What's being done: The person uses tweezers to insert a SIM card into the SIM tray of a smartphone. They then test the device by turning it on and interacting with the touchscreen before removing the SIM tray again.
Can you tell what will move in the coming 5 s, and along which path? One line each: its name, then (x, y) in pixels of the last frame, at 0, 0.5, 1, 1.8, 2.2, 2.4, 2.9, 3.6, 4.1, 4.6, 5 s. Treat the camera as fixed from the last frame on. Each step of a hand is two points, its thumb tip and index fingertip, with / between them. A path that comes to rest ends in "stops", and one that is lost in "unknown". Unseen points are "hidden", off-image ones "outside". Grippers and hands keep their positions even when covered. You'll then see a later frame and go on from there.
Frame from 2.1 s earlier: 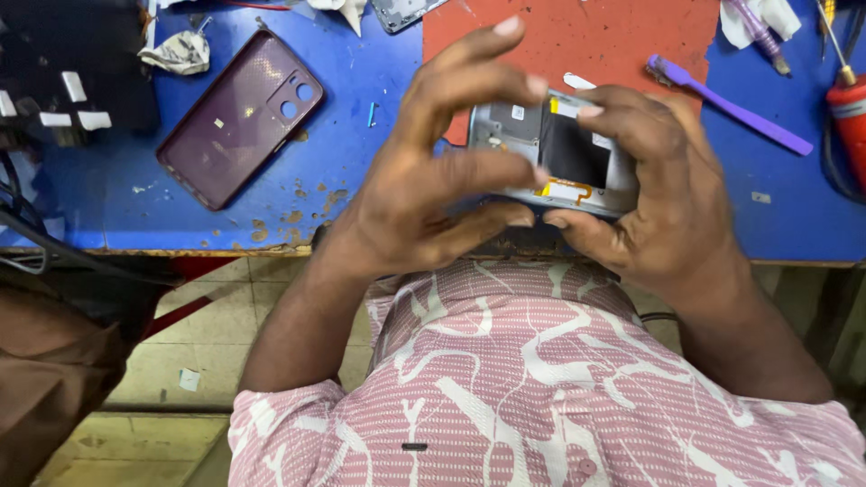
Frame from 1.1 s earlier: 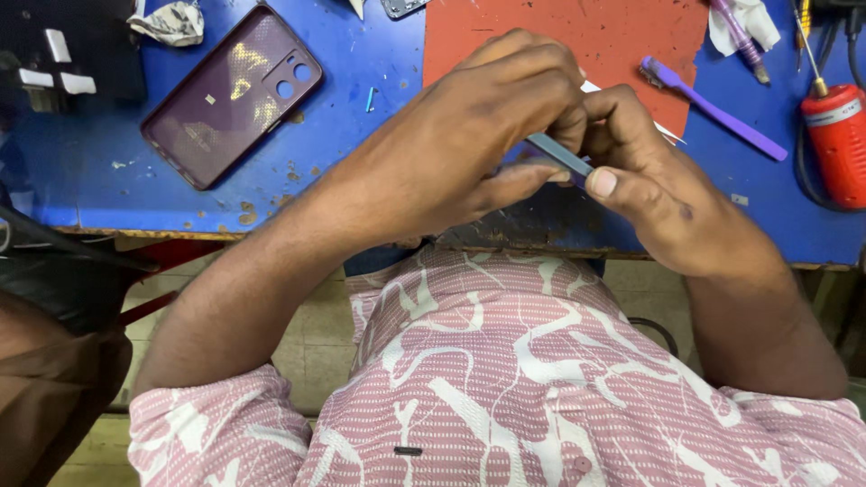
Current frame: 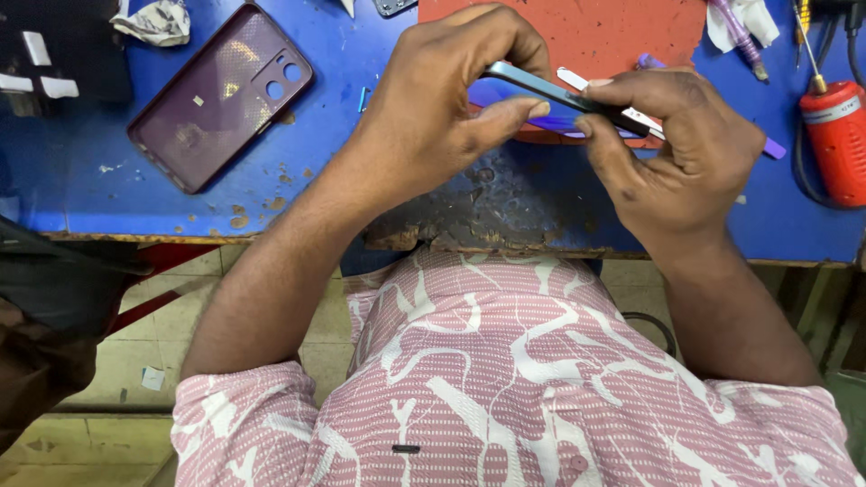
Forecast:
light blue smartphone with exposed back: (563, 108) (561, 101) (568, 92) (576, 92) (581, 95) (585, 95) (585, 108) (583, 109) (583, 114) (583, 105) (566, 78)
left hand: (528, 107)/(521, 79) (541, 104)/(529, 76) (557, 94)/(542, 64) (570, 100)/(553, 70) (562, 100)/(550, 71) (565, 103)/(554, 74) (577, 121)/(563, 92) (575, 122)/(570, 85) (571, 131)/(574, 95) (566, 114)/(564, 86) (567, 74)/(557, 23)
right hand: (586, 112)/(607, 99) (598, 103)/(601, 102) (604, 99)/(623, 89) (607, 99)/(625, 91) (606, 100)/(620, 95) (637, 92)/(660, 64) (621, 104)/(621, 96) (631, 107)/(633, 99) (622, 125)/(632, 112) (647, 97)/(640, 80) (596, 110)/(599, 87)

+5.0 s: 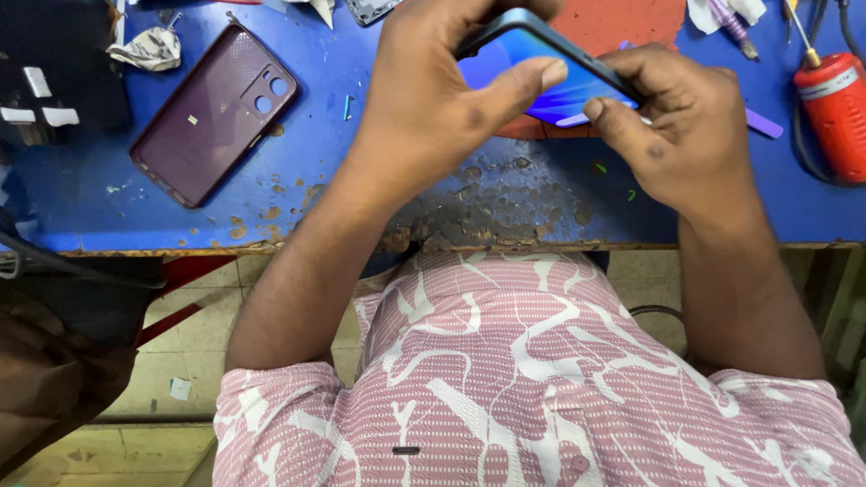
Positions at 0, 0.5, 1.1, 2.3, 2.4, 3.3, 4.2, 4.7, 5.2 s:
light blue smartphone with exposed back: (552, 73) (499, 83) (500, 88) (504, 61) (503, 62) (527, 81) (517, 83) (521, 91) (530, 99)
left hand: (549, 69)/(535, 20) outside/(531, 2) outside/(537, 14) (484, 21)/outside (484, 24)/outside (519, 56)/(473, 41) (541, 98)/(502, 57) (508, 93)/(468, 71) (508, 109)/(490, 104)
right hand: (588, 103)/(589, 80) (545, 147)/(525, 106) (546, 162)/(525, 131) (599, 113)/(635, 55) (598, 114)/(634, 54) (580, 95)/(603, 50) (565, 71)/(559, 35) (583, 94)/(603, 49) (573, 96)/(612, 72)

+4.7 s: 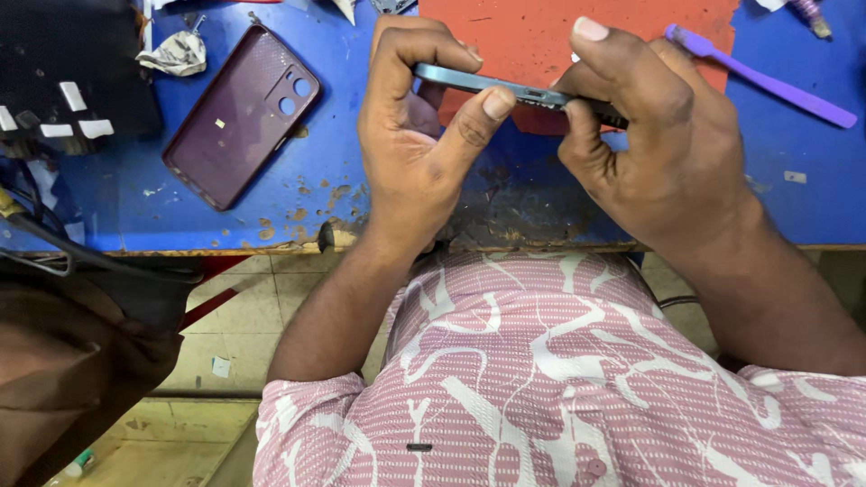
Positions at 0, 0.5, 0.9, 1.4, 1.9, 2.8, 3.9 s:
light blue smartphone with exposed back: (521, 95) (534, 101) (544, 126) (551, 157) (551, 182) (549, 152) (569, 139)
white perforated tweezers: (615, 85) (615, 85) (615, 85) (615, 85) (615, 85) (719, 145) (716, 204)
left hand: (509, 96)/(466, 76) (511, 111)/(493, 106) (508, 131)/(509, 125) (534, 210)/(519, 185) (525, 243)/(520, 223) (514, 176)/(496, 176) (524, 134)/(506, 144)
right hand: (590, 92)/(603, 50) (582, 93)/(617, 72) (573, 112)/(604, 96) (560, 208)/(588, 213) (622, 205)/(619, 185) (693, 172)/(687, 143) (679, 183)/(627, 178)

